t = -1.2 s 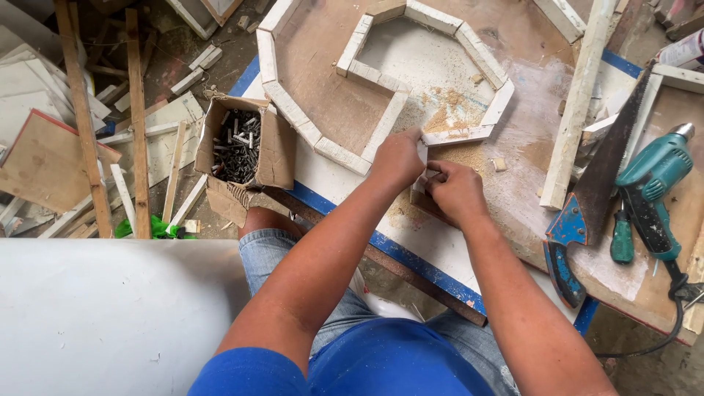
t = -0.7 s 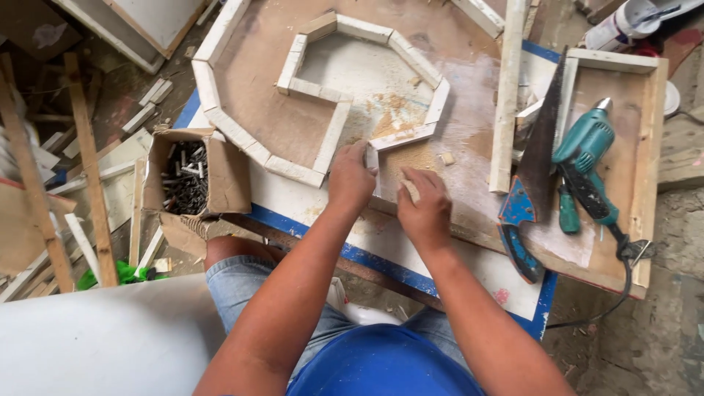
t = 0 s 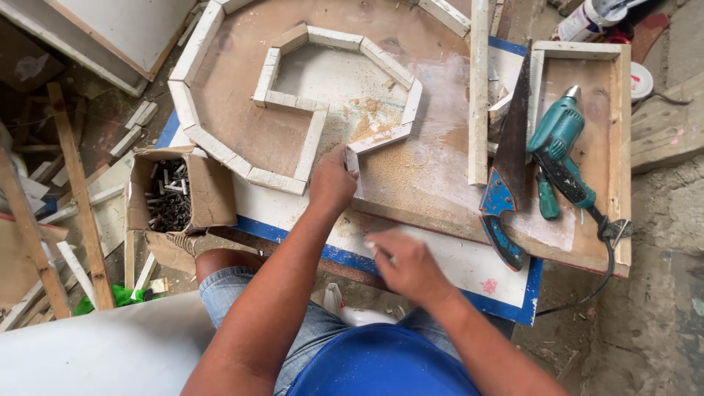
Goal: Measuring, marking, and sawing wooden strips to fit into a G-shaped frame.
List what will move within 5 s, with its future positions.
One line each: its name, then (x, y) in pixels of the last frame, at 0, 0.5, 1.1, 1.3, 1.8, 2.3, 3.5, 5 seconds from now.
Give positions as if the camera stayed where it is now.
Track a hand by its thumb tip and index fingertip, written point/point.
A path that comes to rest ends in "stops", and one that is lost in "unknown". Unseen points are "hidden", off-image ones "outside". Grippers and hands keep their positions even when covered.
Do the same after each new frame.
hand saw with blue handle: (509, 160) (511, 156) (517, 140) (541, 66) outside (472, 10) stops
long white wooden strip: (479, 82) (479, 82) (479, 82) (479, 82) (479, 82) (475, 85) (586, 192) (575, 196)
bunch of white wood offcuts: (498, 105) (498, 105) (498, 105) (498, 105) (498, 105) (498, 105) (498, 144) (507, 122)
short white wood block: (352, 164) (354, 165) (353, 160) (354, 160) (352, 160) (359, 164) (384, 137) (384, 137)
left hand: (356, 176)/(343, 149) (357, 175)/(341, 148) (358, 180)/(344, 156) (357, 181)/(343, 155) (354, 194)/(344, 168) (358, 193)/(347, 170) (507, 162)/(525, 110) (518, 109)/(523, 101)
right hand: (376, 247)/(363, 238) (475, 219)/(515, 184) (504, 219)/(529, 185) (511, 164)/(542, 119) (504, 21)/(507, 3) (477, 37)/(501, 39) (544, 284)/(562, 255) (528, 279)/(542, 251)

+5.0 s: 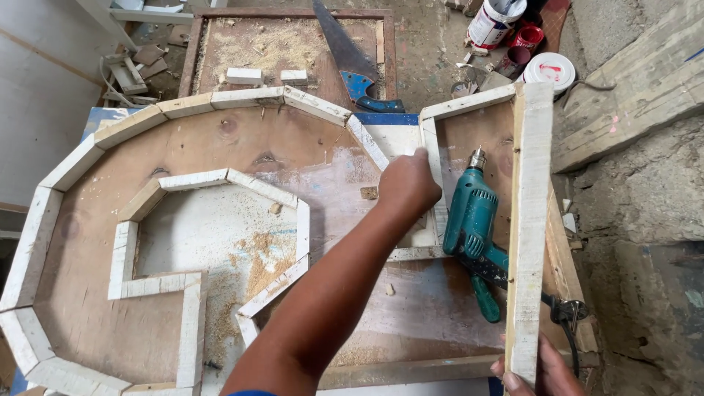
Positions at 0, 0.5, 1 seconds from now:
bunch of white wood offcuts: (414, 204) (317, 51) (297, 75)
left hand: (421, 182)/(424, 168) (316, 42)/(302, 41) (365, 168)/(367, 151)

